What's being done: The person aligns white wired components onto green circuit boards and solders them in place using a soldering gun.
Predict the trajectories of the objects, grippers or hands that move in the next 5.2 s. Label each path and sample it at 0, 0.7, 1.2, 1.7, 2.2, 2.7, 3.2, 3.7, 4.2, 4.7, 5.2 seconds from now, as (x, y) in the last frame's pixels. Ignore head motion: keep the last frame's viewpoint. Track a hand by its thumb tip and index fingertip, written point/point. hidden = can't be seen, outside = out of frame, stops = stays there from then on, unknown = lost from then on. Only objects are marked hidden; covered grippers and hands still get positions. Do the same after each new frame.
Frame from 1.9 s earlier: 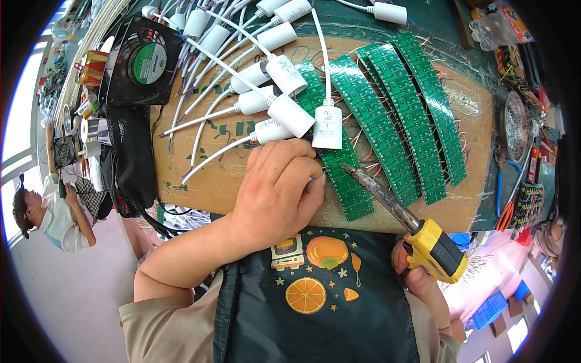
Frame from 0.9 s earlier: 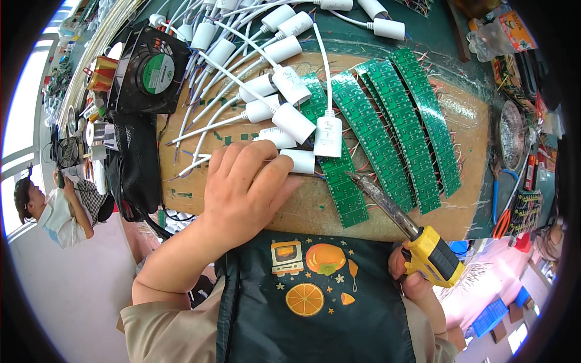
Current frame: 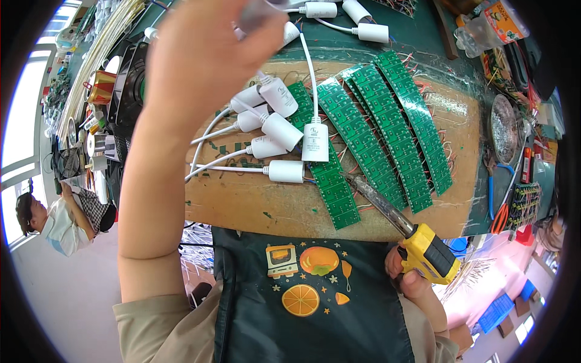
yellow soldering gun: (422, 249) (421, 255) (413, 257) (412, 254) (417, 256) (414, 255) (420, 257) (420, 256) (420, 256) (423, 253) (442, 247)
white wired lamp socket: (257, 15) (292, 201) (298, 199) (301, 198) (302, 199) (303, 199) (303, 199) (302, 198) (301, 198) (295, 185) (325, 191)
left hand: (260, 24)/outside (298, 212)/(317, 202) (303, 206)/(318, 194) (300, 209)/(316, 194) (300, 210)/(317, 194) unknown
right hand: (407, 280)/(397, 252) (400, 285)/(395, 269) (391, 283)/(393, 277) (392, 280)/(393, 277) (398, 285)/(394, 275) (396, 282)/(394, 277) (402, 284)/(397, 276) (403, 283)/(396, 273) (403, 283)/(395, 272) (405, 289)/(397, 242) (423, 281)/(413, 234)

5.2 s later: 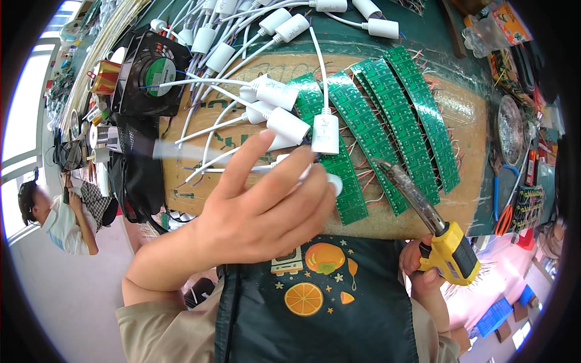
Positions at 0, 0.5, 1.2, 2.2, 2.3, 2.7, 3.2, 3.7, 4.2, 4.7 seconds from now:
yellow soldering gun: (447, 246) (452, 239) (454, 239) (420, 266) (419, 265) (417, 263) (422, 263) stops
white wired lamp socket: (330, 185) (343, 164) stops
white wired lamp socket: (292, 27) (292, 26) hidden (305, 203) (305, 203) (306, 202) (307, 202) (307, 202) (312, 200) (315, 198)
left hand: (303, 202)/(318, 191) (288, 36)/(294, 15) (112, 23)/outside (313, 217)/(329, 204) stops
right hand: (427, 280)/(418, 232) (434, 276)/(423, 223) (436, 274)/(424, 221) (398, 291)/(402, 285) (398, 289)/(401, 282) (399, 288)/(400, 277) (403, 290)/(399, 275) (402, 292)/(399, 277) stops

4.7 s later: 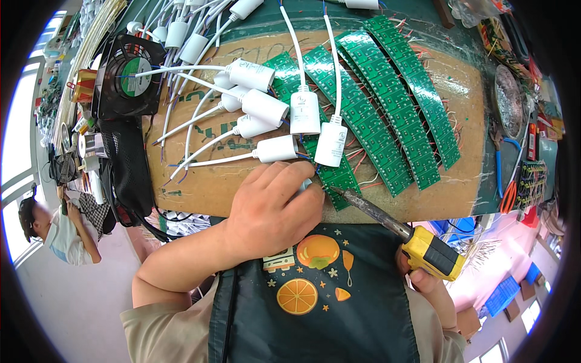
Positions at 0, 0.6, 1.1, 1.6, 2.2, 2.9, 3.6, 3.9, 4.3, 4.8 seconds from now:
yellow soldering gun: (426, 249) (423, 248) (428, 249) (433, 246) (449, 240) (450, 235) (452, 232) (450, 240) (429, 256) (424, 256)
white wired lamp socket: (305, 184) (307, 187) (308, 187) (308, 187) (299, 188) (297, 171) stops
white wired lamp socket: (246, 6) (246, 6) (246, 6) (246, 6) (246, 6) (246, 6) outside (295, 212) (306, 206) (309, 205)
left hand: (310, 198)/(317, 190) (311, 199)/(316, 194) (309, 200)/(316, 195) (308, 201)/(316, 195) (294, 200)/(305, 182) (260, 59)/(244, 34) unknown
right hand: (407, 277)/(406, 264) (404, 277)/(404, 265) (408, 278)/(404, 263) (417, 278)/(406, 257) (427, 275)/(418, 225) (432, 271)/(420, 220) (435, 270)/(422, 219) (432, 278)/(419, 226) (404, 282)/(406, 264) (404, 283)/(403, 258)

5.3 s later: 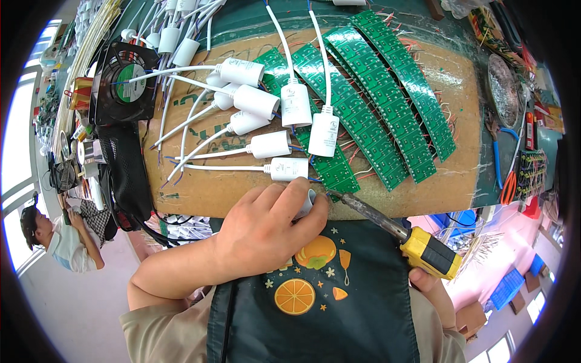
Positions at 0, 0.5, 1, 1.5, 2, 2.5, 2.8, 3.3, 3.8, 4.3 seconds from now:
yellow soldering gun: (422, 249) (425, 251) (425, 250) (424, 251) (450, 244) (527, 160) (516, 131) stops
right hand: (402, 278)/(402, 252) (406, 279)/(403, 254) (407, 276)/(405, 253) (407, 278)/(406, 253) (434, 277)/(422, 237) (525, 176)/(508, 156) (517, 144)/(502, 141) (519, 182)/(510, 167) (475, 224)/(475, 192) (373, 211)/(358, 191)

